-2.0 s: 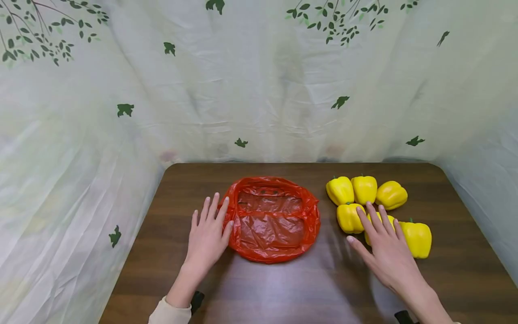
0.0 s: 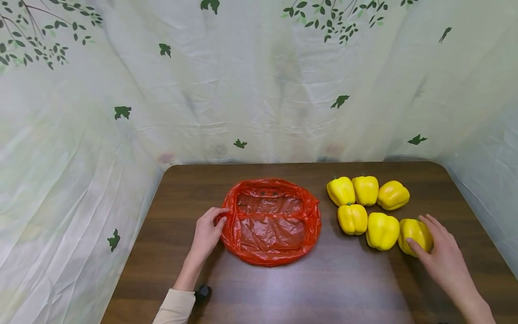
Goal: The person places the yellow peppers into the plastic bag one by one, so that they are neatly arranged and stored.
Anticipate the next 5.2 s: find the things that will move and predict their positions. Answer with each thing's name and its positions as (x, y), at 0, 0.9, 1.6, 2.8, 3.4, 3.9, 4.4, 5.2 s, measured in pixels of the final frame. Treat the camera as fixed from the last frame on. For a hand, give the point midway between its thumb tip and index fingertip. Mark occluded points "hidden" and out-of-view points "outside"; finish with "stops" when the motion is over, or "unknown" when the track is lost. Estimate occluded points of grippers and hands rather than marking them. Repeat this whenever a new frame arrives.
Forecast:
yellow bell pepper: (414, 237) (414, 233) (422, 231) (384, 197) (347, 190) (321, 188) (298, 193) (272, 199)
right hand: (406, 227) (410, 226) (424, 225) (382, 198) (346, 191) (321, 186) (297, 190) (267, 195)

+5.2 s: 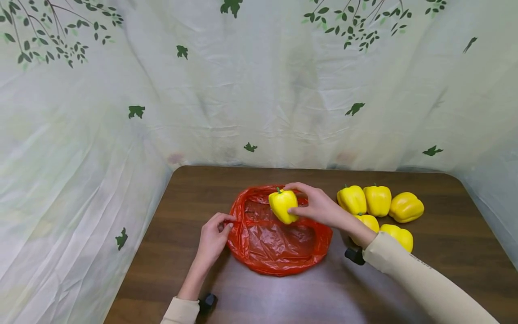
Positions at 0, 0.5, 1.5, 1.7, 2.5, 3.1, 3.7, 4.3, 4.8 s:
yellow bell pepper: (283, 205) (271, 207) (258, 209) stops
right hand: (278, 201) (263, 202) (249, 202) (249, 200) (250, 198) (255, 201) (273, 210) (292, 225) (313, 226)

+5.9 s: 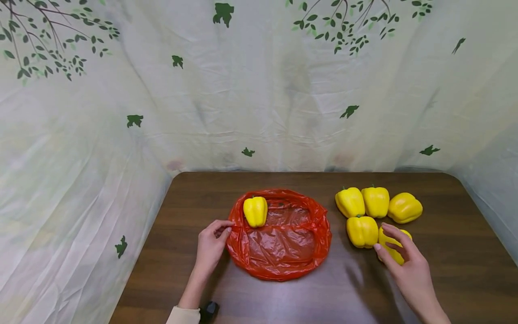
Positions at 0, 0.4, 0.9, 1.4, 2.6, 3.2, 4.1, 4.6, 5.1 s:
yellow bell pepper: (394, 246) (394, 246) (394, 246) (393, 244) (401, 237) (379, 227) (331, 221) (308, 215) (295, 215)
right hand: (370, 234) (389, 232) (392, 229) (392, 233) (404, 231) (379, 221) (329, 215) (305, 209) (291, 208)

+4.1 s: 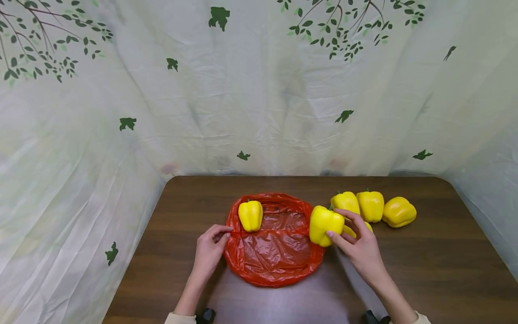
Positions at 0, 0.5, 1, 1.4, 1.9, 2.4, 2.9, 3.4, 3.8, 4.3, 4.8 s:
yellow bell pepper: (326, 226) (304, 219) (290, 219) (287, 216) (281, 215) (275, 214) stops
right hand: (324, 220) (300, 214) (286, 212) (282, 208) (272, 207) (267, 204) (268, 203) (268, 205) (270, 205) (278, 207) (290, 213)

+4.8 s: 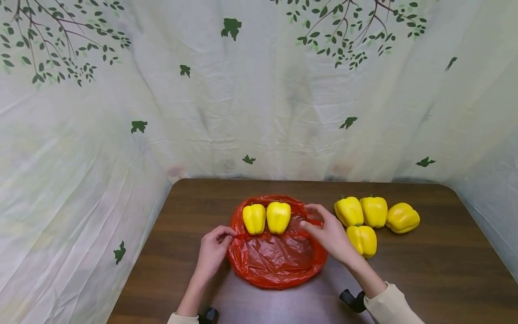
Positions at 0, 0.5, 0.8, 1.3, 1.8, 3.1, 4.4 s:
yellow bell pepper: (363, 241) (363, 241) (363, 241) (363, 241) (363, 241) (361, 246) (323, 224)
right hand: (295, 215) (311, 223) (323, 227) (347, 230) (359, 228) (357, 237) (320, 218)

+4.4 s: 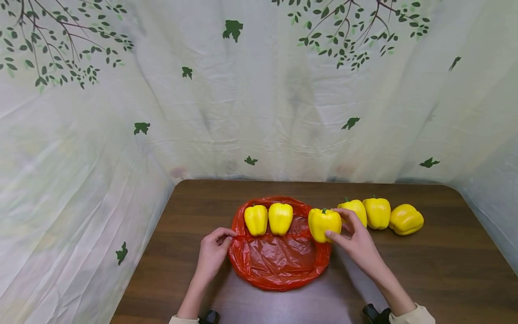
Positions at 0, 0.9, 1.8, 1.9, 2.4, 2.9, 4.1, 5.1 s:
yellow bell pepper: (325, 225) (306, 217) (304, 222) stops
right hand: (322, 219) (302, 213) (298, 218) (298, 217) (294, 218) (294, 217) (336, 218) (397, 218)

